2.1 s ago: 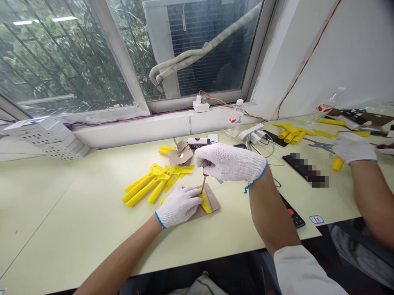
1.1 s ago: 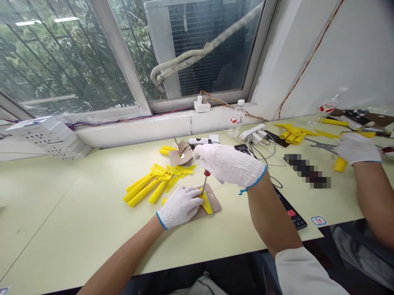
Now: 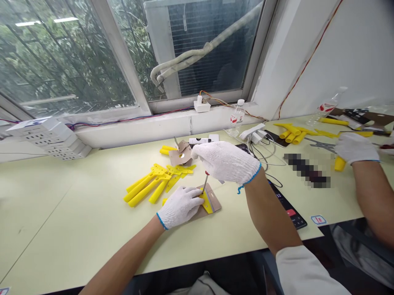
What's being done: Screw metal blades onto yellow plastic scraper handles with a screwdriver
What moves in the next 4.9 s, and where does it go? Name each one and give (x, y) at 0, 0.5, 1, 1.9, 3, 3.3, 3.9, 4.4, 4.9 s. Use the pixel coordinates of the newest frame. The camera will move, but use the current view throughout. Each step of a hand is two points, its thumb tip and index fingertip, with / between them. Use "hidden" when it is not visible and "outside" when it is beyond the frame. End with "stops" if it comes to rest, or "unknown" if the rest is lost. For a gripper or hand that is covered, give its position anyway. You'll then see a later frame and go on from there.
right hand: (204, 154)/(233, 169) (198, 156)/(209, 163) (197, 165)/(200, 157) (197, 169)/(199, 161) (202, 157)/(225, 168) (199, 160)/(214, 168) (198, 159)/(191, 161) (197, 158)/(198, 157) (202, 160)/(203, 158)

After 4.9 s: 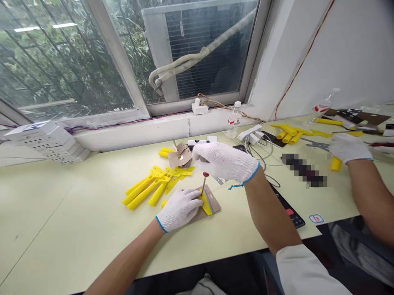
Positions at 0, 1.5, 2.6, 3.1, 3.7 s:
red-handled screwdriver: (206, 175) (212, 173) (219, 211) stops
yellow plastic scraper: (192, 203) (191, 198) (188, 198) (181, 192) (182, 191)
brown cardboard backing card: (204, 205) (201, 200) (192, 203) (187, 196) (188, 197)
left hand: (198, 205)/(203, 205) (199, 214)/(201, 189) (181, 199)/(186, 194) (177, 194)/(179, 187) (177, 193)/(178, 192)

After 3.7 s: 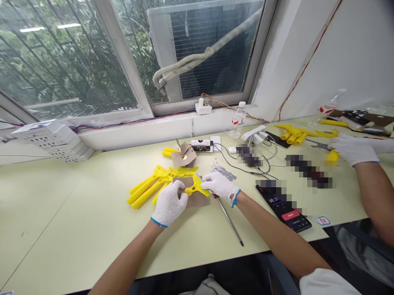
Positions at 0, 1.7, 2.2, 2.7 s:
yellow plastic scraper: (186, 191) hidden (194, 181) (189, 193)
brown cardboard backing card: (193, 197) (181, 144) (181, 151) (181, 151)
left hand: (181, 193)/(182, 192) (175, 158)/(177, 151) (197, 185)/(198, 169) (190, 195)/(198, 191)

